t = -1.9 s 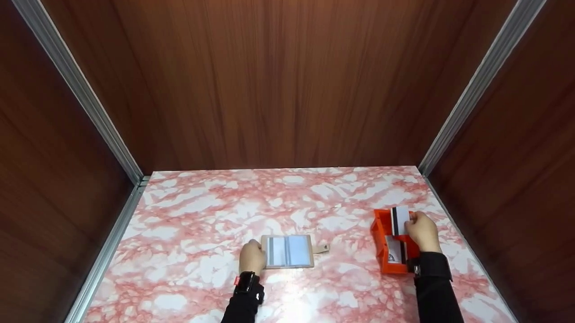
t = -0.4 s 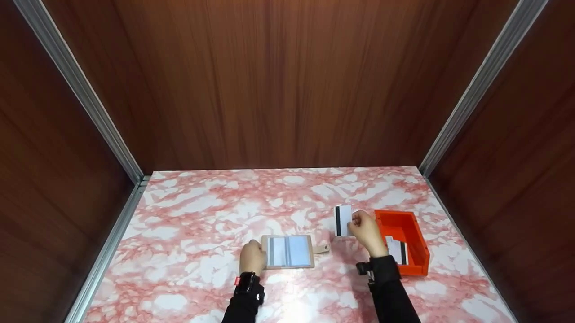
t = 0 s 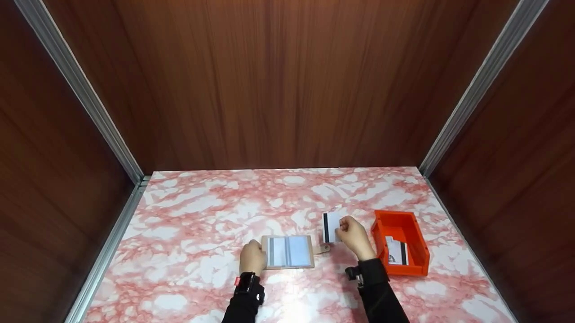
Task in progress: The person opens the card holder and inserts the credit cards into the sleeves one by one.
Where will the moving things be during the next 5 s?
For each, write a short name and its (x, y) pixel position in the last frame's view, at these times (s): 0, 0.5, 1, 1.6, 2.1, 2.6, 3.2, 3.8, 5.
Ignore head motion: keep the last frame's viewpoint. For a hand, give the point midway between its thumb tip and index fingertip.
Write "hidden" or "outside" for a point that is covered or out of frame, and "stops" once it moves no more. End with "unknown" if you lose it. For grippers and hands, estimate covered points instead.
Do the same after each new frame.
white card with black magnetic stripe: (332, 227) (321, 232) (308, 241) (297, 247) (294, 248) (294, 247) (291, 249) (285, 250) (279, 250)
right hand: (344, 225) (332, 230) (320, 238) (310, 244) (305, 245) (305, 245) (303, 248) (298, 247) (293, 246)

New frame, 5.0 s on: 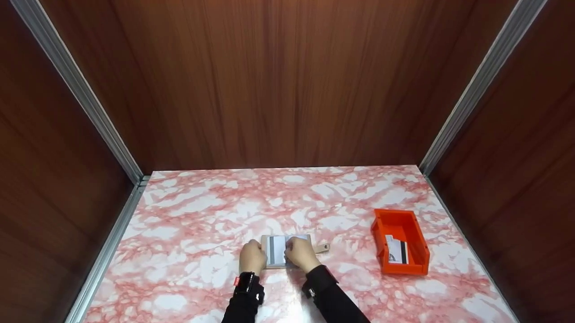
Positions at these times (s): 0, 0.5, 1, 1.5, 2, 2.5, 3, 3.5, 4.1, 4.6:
right hand: (293, 246) (296, 243) (305, 240) (312, 240) (324, 234) (346, 229) (367, 224) (386, 220) (398, 222) (399, 233)

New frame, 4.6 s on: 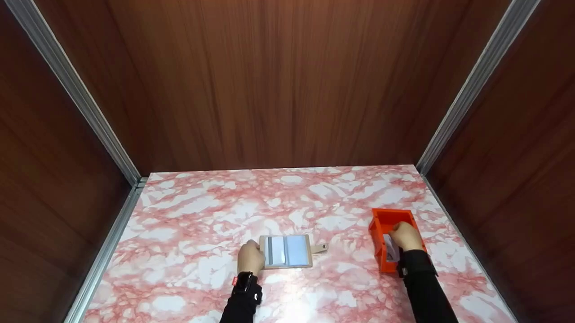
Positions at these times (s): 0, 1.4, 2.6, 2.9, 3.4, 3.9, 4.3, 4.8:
silver card with printed picture: (391, 249) (392, 247) (392, 245) (392, 245) (391, 243) (391, 241) (392, 238) (397, 231)
right hand: (397, 232) (397, 238) (397, 235) (397, 235) (397, 236) (400, 234) (404, 230) (410, 224)

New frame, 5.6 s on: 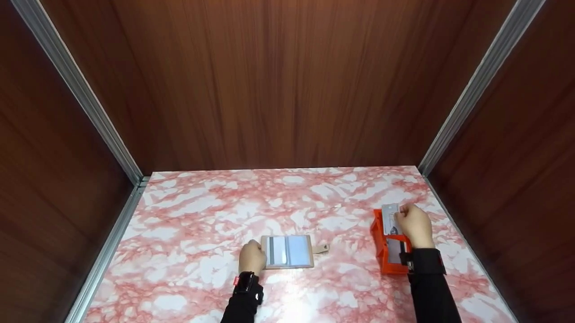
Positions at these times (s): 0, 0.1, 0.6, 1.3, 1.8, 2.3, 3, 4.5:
silver card with printed picture: (391, 219) (387, 218) (369, 219) (345, 229) (335, 232) (328, 237) (309, 244) (295, 247)
left hand: (266, 247) (266, 247) (266, 247) (266, 247) (266, 247) (264, 247) (276, 240) (290, 239)
right hand: (404, 211) (400, 210) (381, 209) (357, 219) (347, 224) (339, 226) (320, 232) (307, 237)

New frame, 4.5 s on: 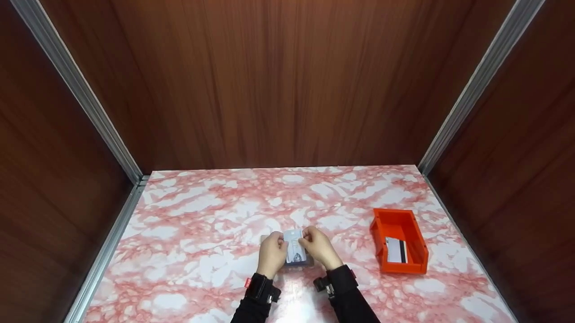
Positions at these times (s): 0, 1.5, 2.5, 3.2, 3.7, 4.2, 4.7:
silver card with printed picture: (295, 246) (282, 248) (280, 249) (281, 249) (282, 249) (286, 249) (289, 249)
left hand: (290, 238) (279, 239) (276, 242) (277, 241) (278, 242) (281, 241) (286, 241)
right hand: (306, 236) (315, 240) (316, 245) stops

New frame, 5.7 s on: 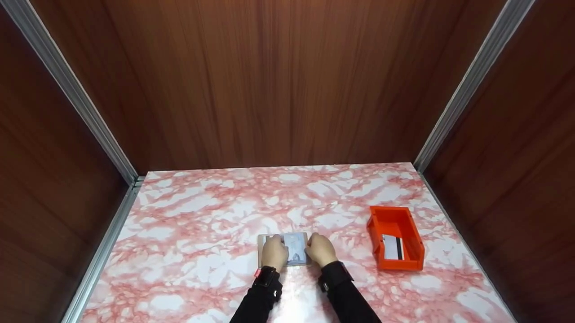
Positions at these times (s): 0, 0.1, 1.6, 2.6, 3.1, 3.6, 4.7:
left hand: (289, 241) (289, 241) (276, 237) (262, 239) stops

